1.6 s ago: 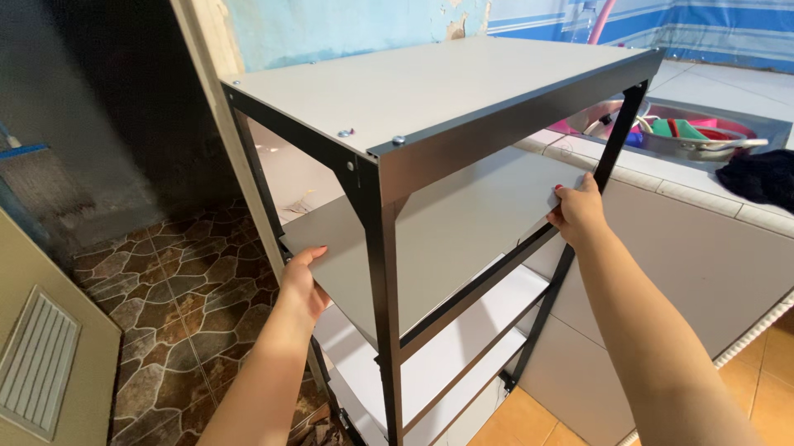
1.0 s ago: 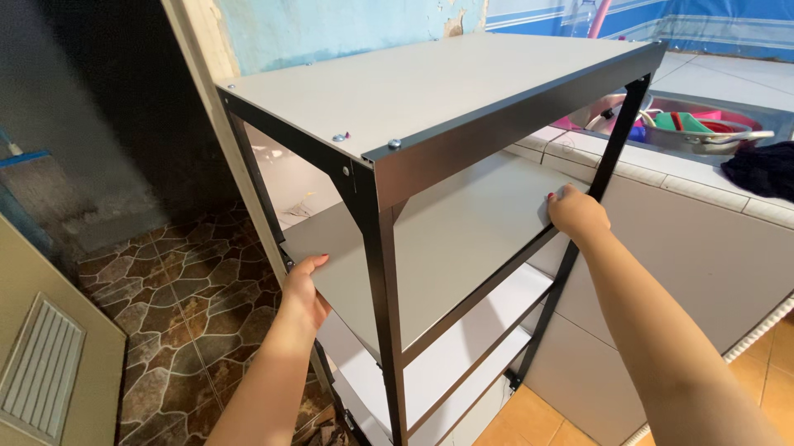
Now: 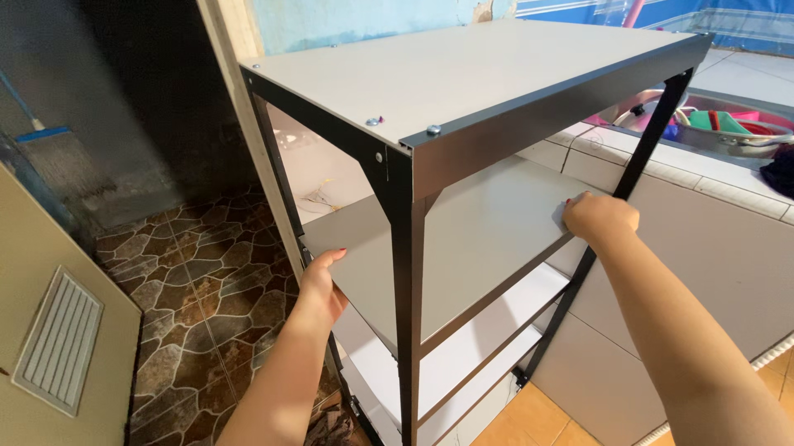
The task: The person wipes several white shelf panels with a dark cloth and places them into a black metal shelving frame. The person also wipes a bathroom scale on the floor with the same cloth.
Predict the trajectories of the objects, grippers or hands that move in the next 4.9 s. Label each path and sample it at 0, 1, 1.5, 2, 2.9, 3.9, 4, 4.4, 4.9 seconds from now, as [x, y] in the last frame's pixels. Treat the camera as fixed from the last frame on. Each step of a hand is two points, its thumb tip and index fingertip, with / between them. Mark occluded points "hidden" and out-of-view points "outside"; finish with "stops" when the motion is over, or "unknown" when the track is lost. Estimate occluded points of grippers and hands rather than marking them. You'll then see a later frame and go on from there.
left hand: [341, 248]/[347, 248] [432, 278]/[418, 235] [405, 261]/[385, 238] [325, 315]/[304, 273] outside outside outside outside outside
right hand: [573, 201]/[582, 212] [461, 230]/[467, 201] [448, 294]/[432, 272] [543, 314]/[553, 277] outside outside outside outside outside

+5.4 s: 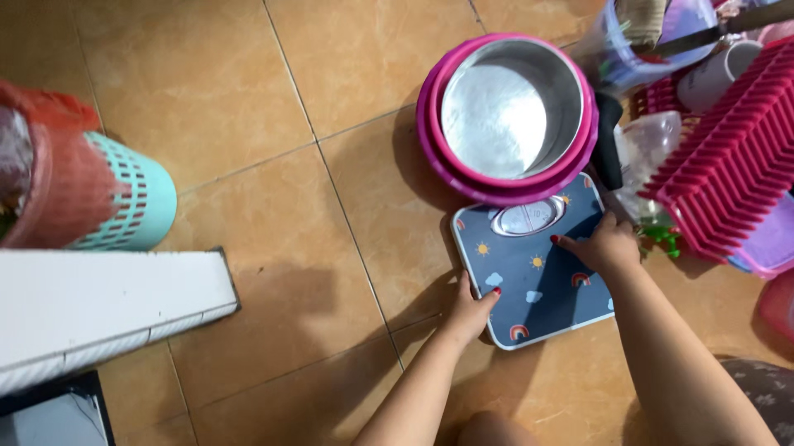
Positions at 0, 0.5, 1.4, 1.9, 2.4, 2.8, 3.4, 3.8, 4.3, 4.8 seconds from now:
blue patterned bathroom scale: [541, 260] [431, 265] [299, 399] [306, 390] outside outside outside outside outside outside
dark cloth with purple floral pattern: hidden hidden outside outside outside outside outside outside [331, 408] outside
left hand: [495, 294]/[471, 268] [387, 257]/[367, 232] outside outside outside outside [215, 445]/[229, 431] [225, 437]/[211, 429] [231, 440]/[237, 427] outside/[215, 415]
right hand: [553, 244]/[612, 214] [466, 207]/[512, 171] [350, 306]/[374, 245] [360, 308]/[367, 255] outside [360, 400]/[326, 381] outside [163, 412]/[132, 388] [299, 304]/[281, 273] outside

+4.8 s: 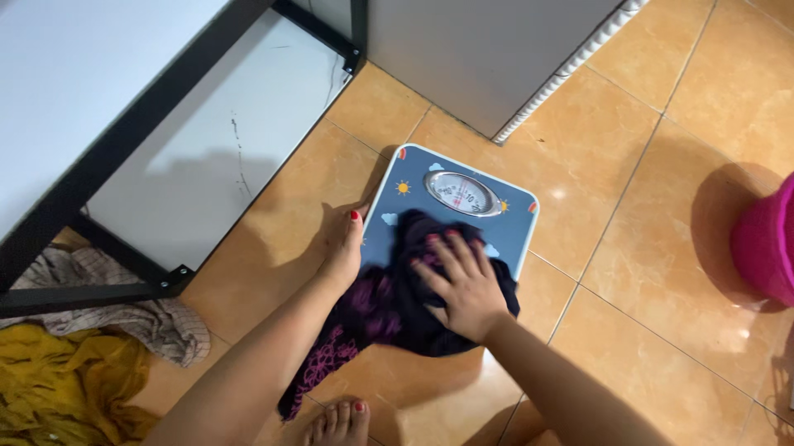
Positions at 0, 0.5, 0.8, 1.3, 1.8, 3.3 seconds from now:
blue patterned bathroom scale: [444, 243] [442, 248] [435, 244] [456, 244] [465, 246] [496, 301]
dark cloth with purple floral pattern: [416, 297] [384, 285] [388, 310] [436, 322] [459, 307] [491, 307]
left hand: [355, 212]/[376, 202] [322, 195]/[366, 206] [394, 219]/[374, 187] [421, 241]/[396, 194] [413, 240]/[381, 185] [426, 260]/[405, 210]
right hand: [430, 306]/[419, 258] [360, 256]/[365, 220] [368, 301]/[347, 281] [470, 336]/[449, 299] [514, 240]/[540, 222] [586, 237]/[601, 204]

